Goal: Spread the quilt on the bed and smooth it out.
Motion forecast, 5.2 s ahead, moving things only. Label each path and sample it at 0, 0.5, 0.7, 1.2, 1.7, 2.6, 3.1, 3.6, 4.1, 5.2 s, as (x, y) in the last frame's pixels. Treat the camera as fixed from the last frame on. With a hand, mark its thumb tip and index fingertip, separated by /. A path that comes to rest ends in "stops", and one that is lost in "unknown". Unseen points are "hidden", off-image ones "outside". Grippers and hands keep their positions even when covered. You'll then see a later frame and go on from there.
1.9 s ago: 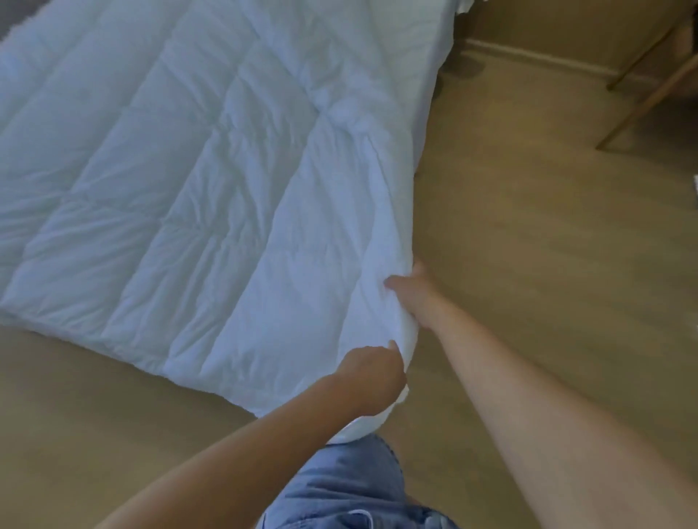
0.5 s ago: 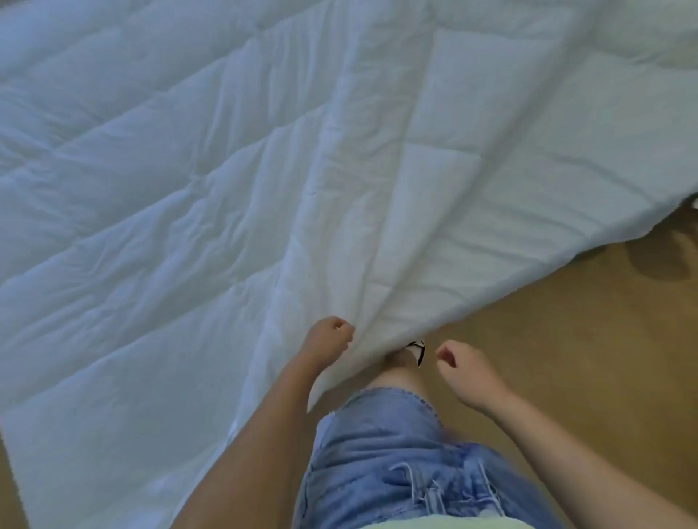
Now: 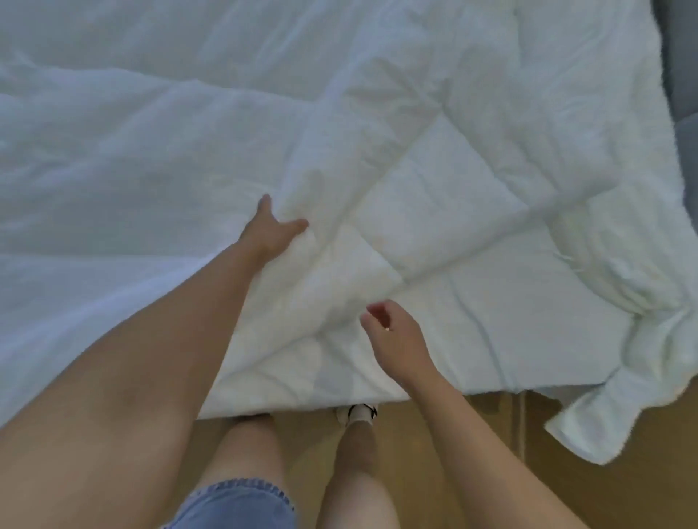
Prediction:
white padded quilt: (229, 153) (334, 256) (308, 277) (422, 304) (444, 269) (97, 206) (311, 255) stops
off-white duvet cover: (633, 218) (633, 218) (633, 218) (633, 218) (633, 218) (633, 218) (633, 218) outside outside outside
left hand: (307, 223)/(268, 197) (437, 407)/(421, 391) (406, 311)/(355, 308) (547, 435)/(536, 430) (626, 361)/(580, 337) (353, 360)/(339, 334) (500, 298)/(478, 274) (629, 243)/(609, 250) outside/(695, 251) outside
right hand: (364, 311)/(366, 306) (428, 338)/(430, 303) (438, 345)/(433, 313) (554, 349)/(560, 324) (590, 366)/(572, 351) (355, 348)/(333, 314) (559, 282)/(556, 270) (631, 263)/(628, 270) outside outside

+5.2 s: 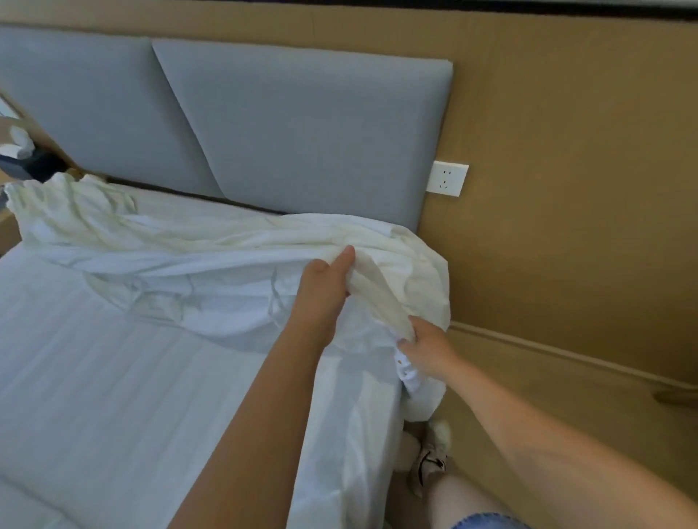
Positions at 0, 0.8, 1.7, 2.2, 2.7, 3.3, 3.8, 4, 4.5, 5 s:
off-white duvet cover: (240, 262) (298, 257) (266, 324) (246, 313) (262, 303) (275, 302) (260, 317) (264, 322) (255, 323) (258, 325)
left hand: (345, 246)/(357, 264) (428, 245)/(434, 247) (342, 350)/(362, 358) (316, 338)/(325, 343) (344, 383)/(350, 360) (315, 382)/(325, 372) (310, 400)/(321, 404) (328, 366)/(342, 375) (309, 348)/(333, 360) (322, 355)/(339, 365)
right hand: (398, 337)/(394, 332) (467, 293)/(469, 298) (350, 408)/(345, 422) (331, 362)/(324, 368) (367, 359)/(355, 350) (367, 373)/(361, 371) (346, 380)/(345, 381) (307, 430)/(321, 418) (327, 405)/(326, 403) (317, 419)/(319, 417)

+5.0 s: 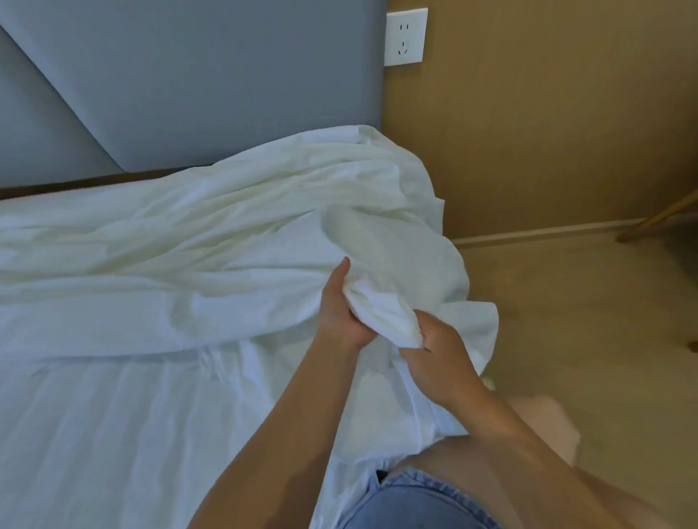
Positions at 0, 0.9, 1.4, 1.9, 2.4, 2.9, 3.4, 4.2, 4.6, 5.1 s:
left hand: (361, 261)/(386, 268) (398, 263)/(405, 269) (385, 235)/(397, 241) (381, 234)/(403, 243) (358, 245)/(382, 244) (352, 246)/(388, 243) (371, 256)/(396, 250) (366, 238)/(409, 240) (357, 257)/(392, 247) (344, 238)/(387, 236)
right hand: (395, 338)/(393, 338) (401, 337)/(420, 323) (398, 311)/(411, 314) (405, 297)/(407, 295) (388, 307)/(382, 307) (394, 313)/(393, 309) (393, 326)/(393, 330) (406, 316)/(412, 302) (390, 327)/(397, 333) (386, 323)/(391, 307)

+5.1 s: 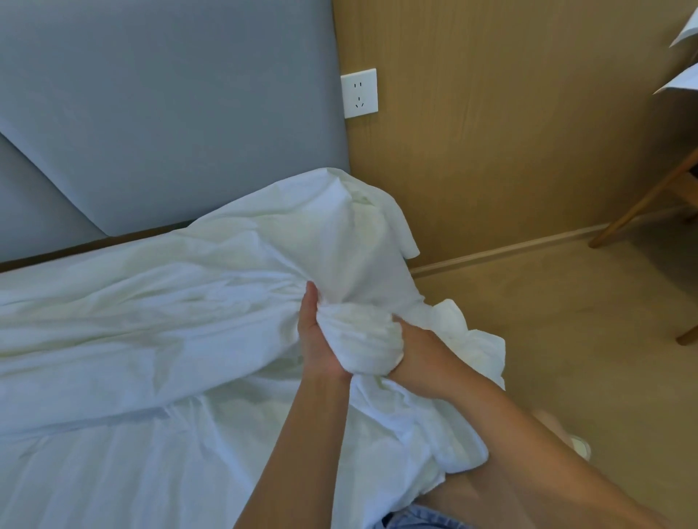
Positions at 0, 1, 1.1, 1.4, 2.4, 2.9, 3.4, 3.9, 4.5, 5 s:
off-white duvet cover: (229, 316) (241, 312) (244, 312) (235, 318) (215, 327) (213, 322) (229, 325) (215, 330) (215, 329) (230, 327)
left hand: (318, 282)/(357, 275) (346, 279)/(372, 284) (336, 277)/(368, 278) (340, 298)/(368, 297) (316, 276)/(338, 282) (340, 386)/(345, 380) (367, 364)/(369, 356) (324, 302)/(346, 299) (321, 316)/(358, 298) (352, 317)/(365, 304)
right hand: (368, 358)/(371, 342) (383, 358)/(387, 353) (375, 368)/(382, 324) (374, 356)/(379, 341) (337, 348)/(335, 329) (350, 286)/(354, 287) (355, 294)/(357, 286) (339, 323)/(351, 308) (352, 319)/(345, 312) (340, 280)/(336, 293)

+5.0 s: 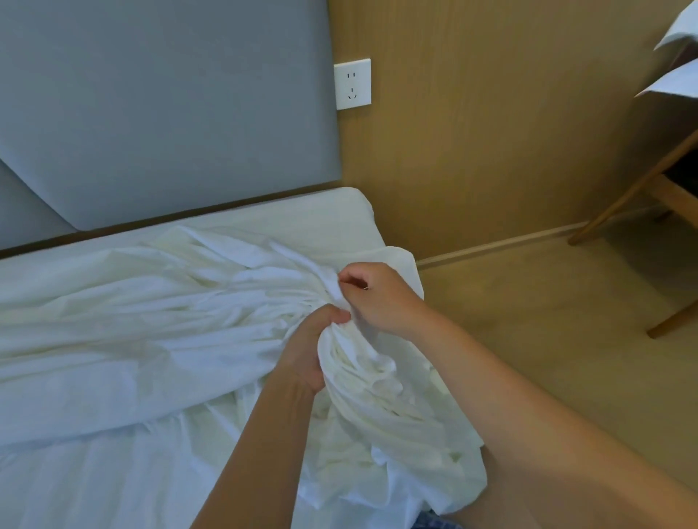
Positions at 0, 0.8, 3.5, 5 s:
off-white duvet cover: (224, 333) (210, 333) (248, 245) (255, 240)
left hand: (354, 321)/(365, 306) (333, 297)/(367, 298) (315, 259)/(321, 248) unknown
right hand: (340, 282)/(336, 295) (330, 305)/(313, 293) (327, 224)/(312, 239) (342, 252)/(318, 269)

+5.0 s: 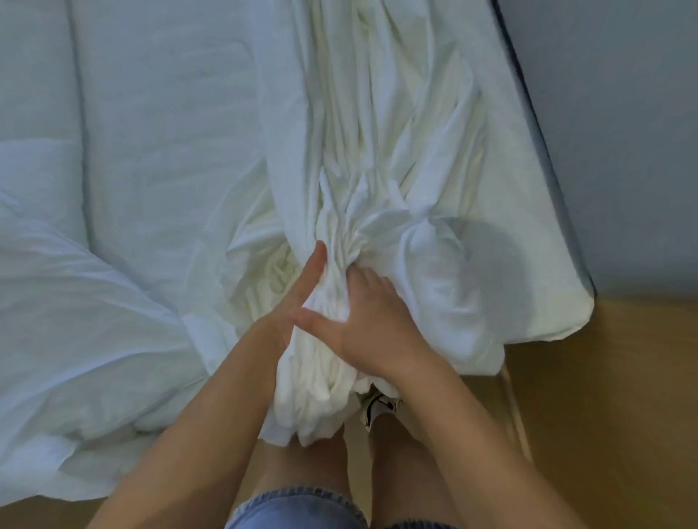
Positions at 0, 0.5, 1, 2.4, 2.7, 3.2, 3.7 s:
off-white duvet cover: (344, 196) (343, 198) (341, 216) (314, 240) (332, 238) stops
right hand: (292, 308)/(334, 273) (330, 283)/(376, 242) (384, 297)/(394, 267) (361, 289)/(371, 303) (450, 349)/(459, 339) (386, 313)/(399, 297) (395, 300)/(420, 274)

